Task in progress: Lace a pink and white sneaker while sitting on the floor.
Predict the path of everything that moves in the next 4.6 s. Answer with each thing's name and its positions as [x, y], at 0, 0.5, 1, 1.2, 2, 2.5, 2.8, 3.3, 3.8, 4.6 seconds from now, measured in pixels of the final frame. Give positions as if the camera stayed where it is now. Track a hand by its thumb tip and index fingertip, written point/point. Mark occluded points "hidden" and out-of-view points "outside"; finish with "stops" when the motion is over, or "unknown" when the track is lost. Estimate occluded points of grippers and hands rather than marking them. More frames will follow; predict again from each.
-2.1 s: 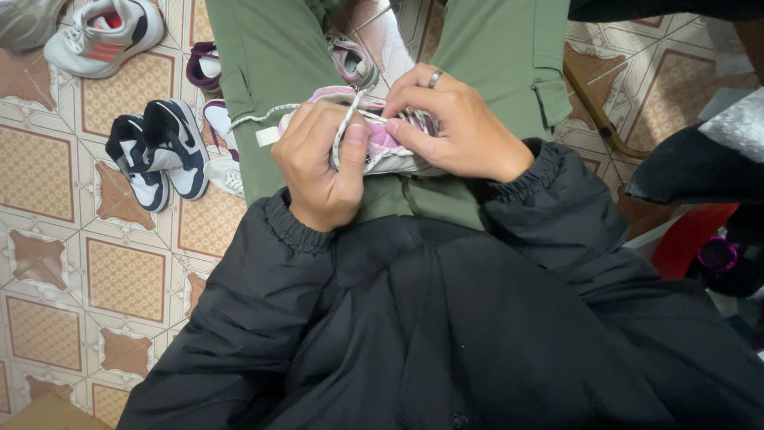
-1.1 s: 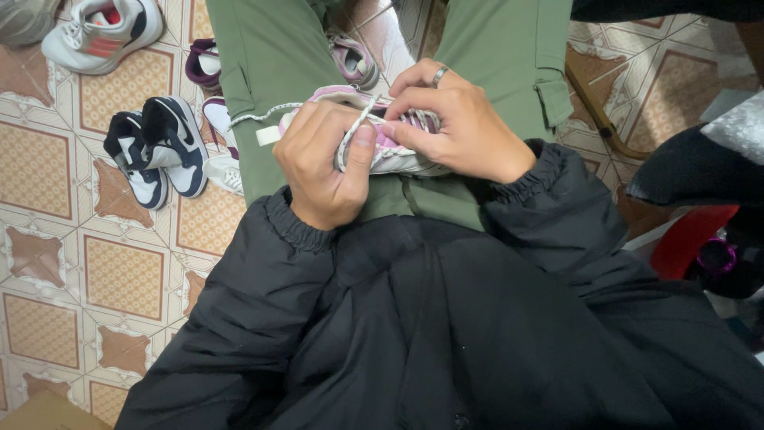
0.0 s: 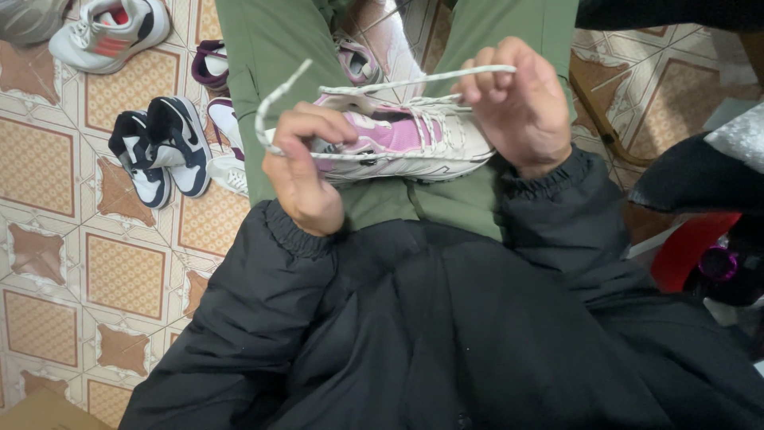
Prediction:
pink and white sneaker: [394, 139] [393, 146] [393, 146] [393, 146] [393, 146] [401, 146] [401, 144] [406, 144] [415, 142] [404, 140]
white speckled shoelace: [415, 111] [425, 122] [427, 132] [428, 134] [428, 133] [430, 130] [431, 127] [432, 128] [441, 129] [422, 144]
left hand: [287, 140]/[336, 136] [188, 117]/[244, 100] outside/[41, 102] outside [259, 125]/[262, 90] [348, 115]/[349, 97] [323, 120]/[308, 111] [326, 126]/[318, 110] [405, 154]/[394, 143] [398, 161]/[385, 147]
right hand: [520, 62]/[506, 85] [563, 71]/[540, 95] [509, 74]/[497, 102] [509, 68]/[499, 96] [522, 58]/[509, 85] [601, 62]/[577, 70] [733, 67]/[693, 76] [763, 199]/outside [615, 110]/[614, 102] [436, 151]/[416, 143]

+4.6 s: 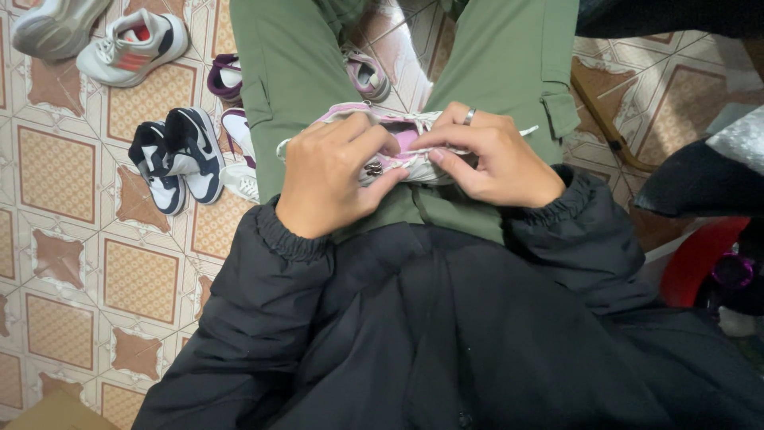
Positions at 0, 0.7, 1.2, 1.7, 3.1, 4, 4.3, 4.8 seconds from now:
pink and white sneaker: [403, 146] [405, 146] [404, 147] [402, 148] [391, 151] stops
white speckled shoelace: [423, 149] [423, 144] [430, 127] [430, 126] [440, 127] [434, 131] stops
left hand: [399, 166]/[386, 153] [398, 162]/[391, 147] [400, 163]/[405, 127] [410, 185]/[409, 105] [455, 239]/[465, 144] [452, 227]/[463, 161] [446, 217]/[462, 171] [442, 211]/[462, 178]
right hand: [436, 156]/[417, 149] [431, 148]/[430, 146] [448, 125]/[446, 125] [450, 121]/[446, 118] [484, 92]/[475, 71] [447, 143]/[437, 141] [446, 136]/[440, 136] [446, 134]/[440, 132]

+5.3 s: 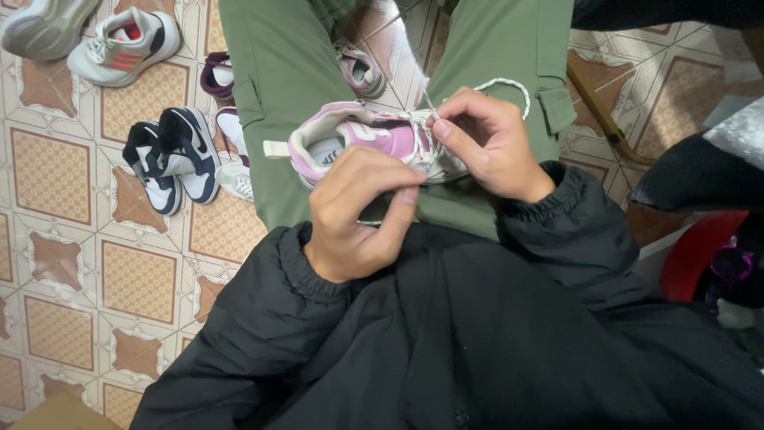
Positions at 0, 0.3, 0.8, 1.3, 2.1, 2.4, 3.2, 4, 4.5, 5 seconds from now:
left hand: [413, 190]/[420, 177] [396, 174]/[401, 162] [407, 164]/[407, 132] [405, 154]/[402, 119] [398, 143]/[390, 107] [398, 142]/[383, 102] [387, 133]/[361, 83] stops

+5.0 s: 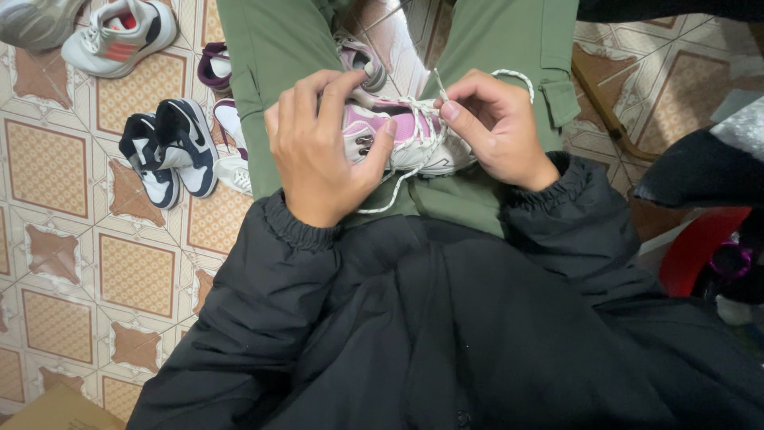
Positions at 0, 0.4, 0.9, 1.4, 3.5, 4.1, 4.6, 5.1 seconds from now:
pink and white sneaker: [387, 136] [389, 137] [391, 138] [397, 134] [404, 137] [401, 141] stops
white speckled shoelace: [427, 117] [429, 117] [429, 118] [431, 116] [471, 156] [432, 142] [428, 139] [424, 128]
left hand: [388, 122]/[362, 71] [387, 121]/[363, 75] [386, 121]/[364, 75] [386, 121]/[362, 76] [407, 169]/[390, 106] [407, 171]/[386, 112] [410, 164]/[386, 104] [406, 163]/[388, 102]
right hand: [444, 110]/[440, 107] [444, 110]/[440, 106] [445, 110]/[441, 107] [449, 107]/[445, 103] outside [428, 114]/[424, 110] [422, 117]/[426, 117] [418, 116]/[420, 116]

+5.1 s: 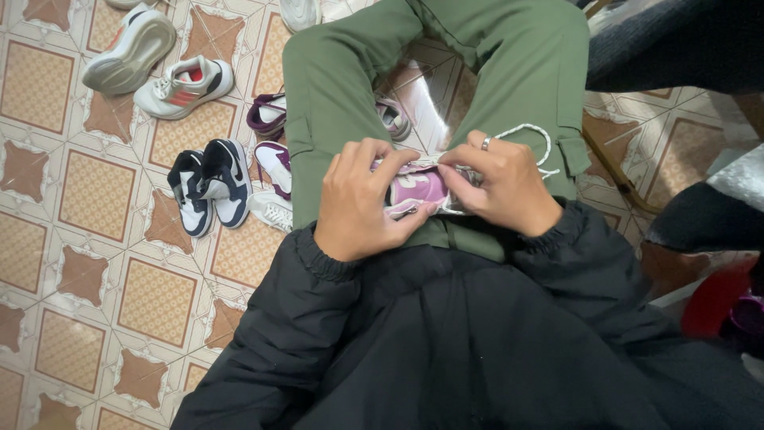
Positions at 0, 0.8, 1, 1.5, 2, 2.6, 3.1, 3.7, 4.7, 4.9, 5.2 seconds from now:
white speckled shoelace: [446, 179] [444, 180] [442, 179] [436, 166] [432, 169] [441, 197] [442, 203] [507, 162] [513, 160] [414, 167] [443, 163]
left hand: [431, 207]/[418, 157] [427, 200]/[413, 152] [426, 197]/[412, 151] [425, 196]/[411, 152] [428, 204]/[414, 161] [427, 201]/[414, 159] [429, 201]/[414, 159] [428, 203]/[415, 159] [424, 194]/[418, 159] [421, 181]/[420, 177] [410, 170]/[416, 164]
right hand: [442, 169]/[444, 169] [437, 162]/[434, 160] [436, 164]/[433, 161] [435, 170]/[431, 161] [436, 171]/[435, 167] [424, 172]/[418, 163] [420, 170]/[414, 168] [420, 169]/[425, 167] [416, 175]/[414, 171] [417, 174]/[417, 171] [432, 178]/[437, 152]

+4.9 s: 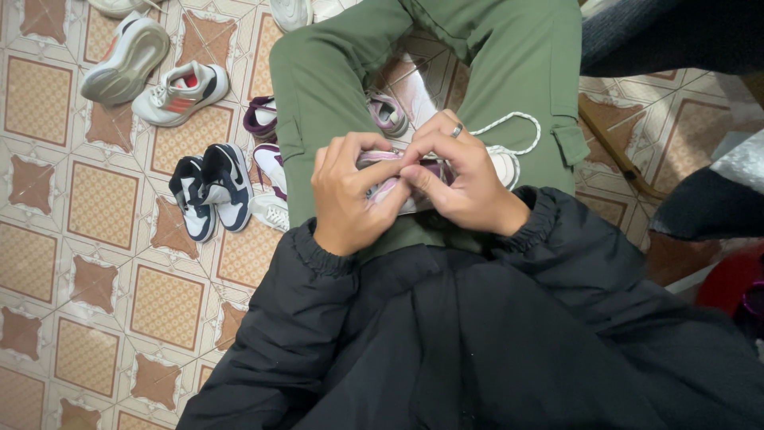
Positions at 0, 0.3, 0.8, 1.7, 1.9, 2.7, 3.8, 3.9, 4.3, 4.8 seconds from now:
white speckled shoelace: [401, 161] [431, 156] [422, 154] [432, 154] [432, 152] [415, 153] [429, 163] stops
left hand: [409, 175]/[408, 171] [396, 165]/[403, 158] [342, 153]/[342, 139] [386, 168]/[378, 132] [389, 163]/[391, 143] [328, 151]/[326, 144] [268, 175]/[274, 170] [326, 172]/[325, 170] [397, 166]/[401, 161] [397, 164]/[401, 163]
right hand: [403, 169]/[403, 166] [421, 171]/[426, 144] [453, 166]/[454, 162] [447, 154]/[445, 148] [445, 157]/[445, 152] [434, 163]/[436, 162] [438, 157]/[433, 156] stops

